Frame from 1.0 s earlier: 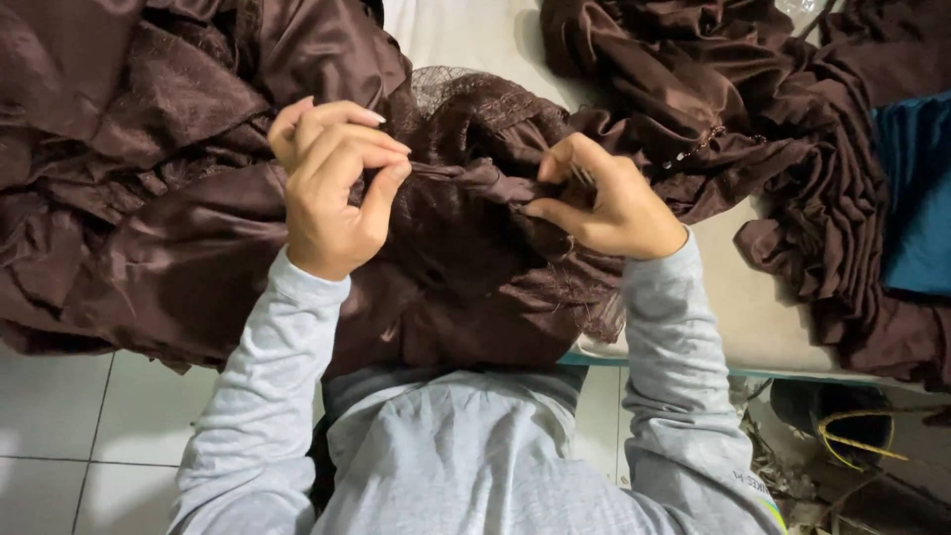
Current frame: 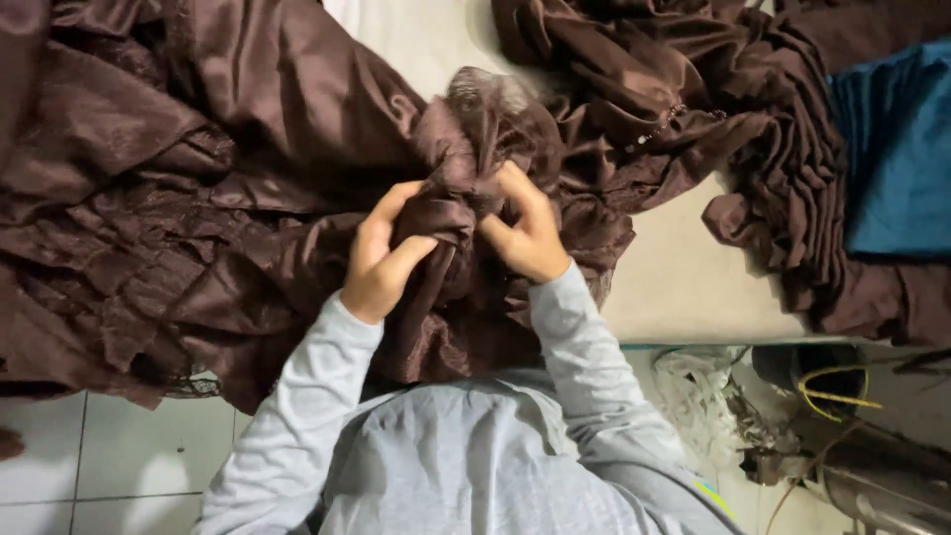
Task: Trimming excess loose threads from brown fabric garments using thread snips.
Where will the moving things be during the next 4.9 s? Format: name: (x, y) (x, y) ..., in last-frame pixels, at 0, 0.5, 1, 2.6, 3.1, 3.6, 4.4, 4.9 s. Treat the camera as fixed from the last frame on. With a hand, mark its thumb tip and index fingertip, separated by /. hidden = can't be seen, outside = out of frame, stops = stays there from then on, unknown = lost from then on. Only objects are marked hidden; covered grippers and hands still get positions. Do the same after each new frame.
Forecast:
brown satin garment with lace: (468, 238) (676, 221) (756, 277) hidden hidden (832, 286) stops
brown satin garment with beaded neckline: (646, 82) (646, 82) (646, 82) (646, 82) (646, 82) (646, 82) (636, 126) (564, 170)
left hand: (432, 236)/(436, 184) (324, 237)/(281, 200) (360, 253)/(340, 234) (290, 255)/(293, 235) (297, 248)/(299, 232) (310, 257)/(297, 225) (459, 245)/(450, 165) (428, 204)/(418, 144)
right hand: (478, 215)/(473, 183) outside (892, 181)/(916, 161) unknown

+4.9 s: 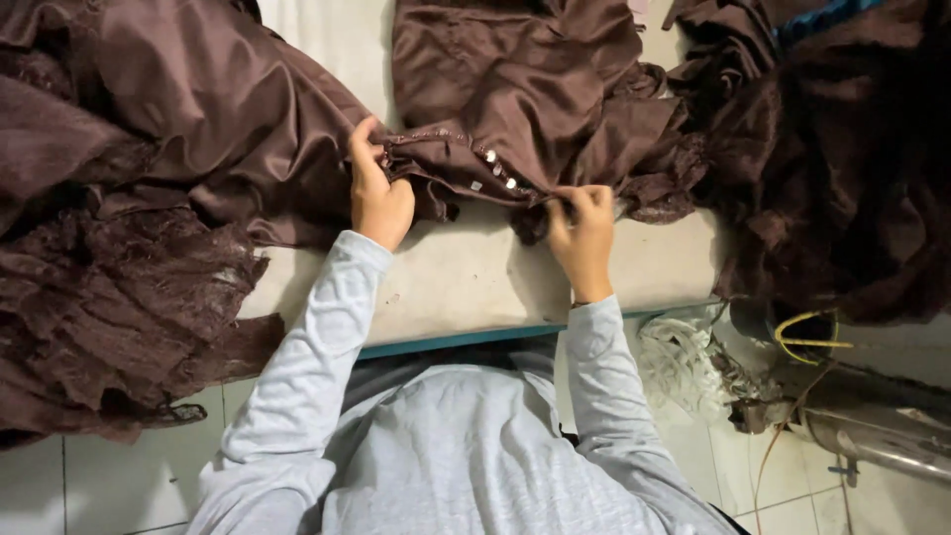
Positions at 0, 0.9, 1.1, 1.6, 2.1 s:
brown satin garment with beaded neckline: (520, 111) (513, 160) (521, 168) (502, 171) (510, 159)
left hand: (394, 179)/(375, 117) (434, 227)/(431, 167) (477, 194)/(502, 173) (421, 261)/(427, 252) (466, 218)/(476, 190)
right hand: (552, 201)/(565, 178) (578, 277)/(569, 268) (567, 294)/(559, 289) (562, 267)/(562, 239) (495, 252)/(503, 248)

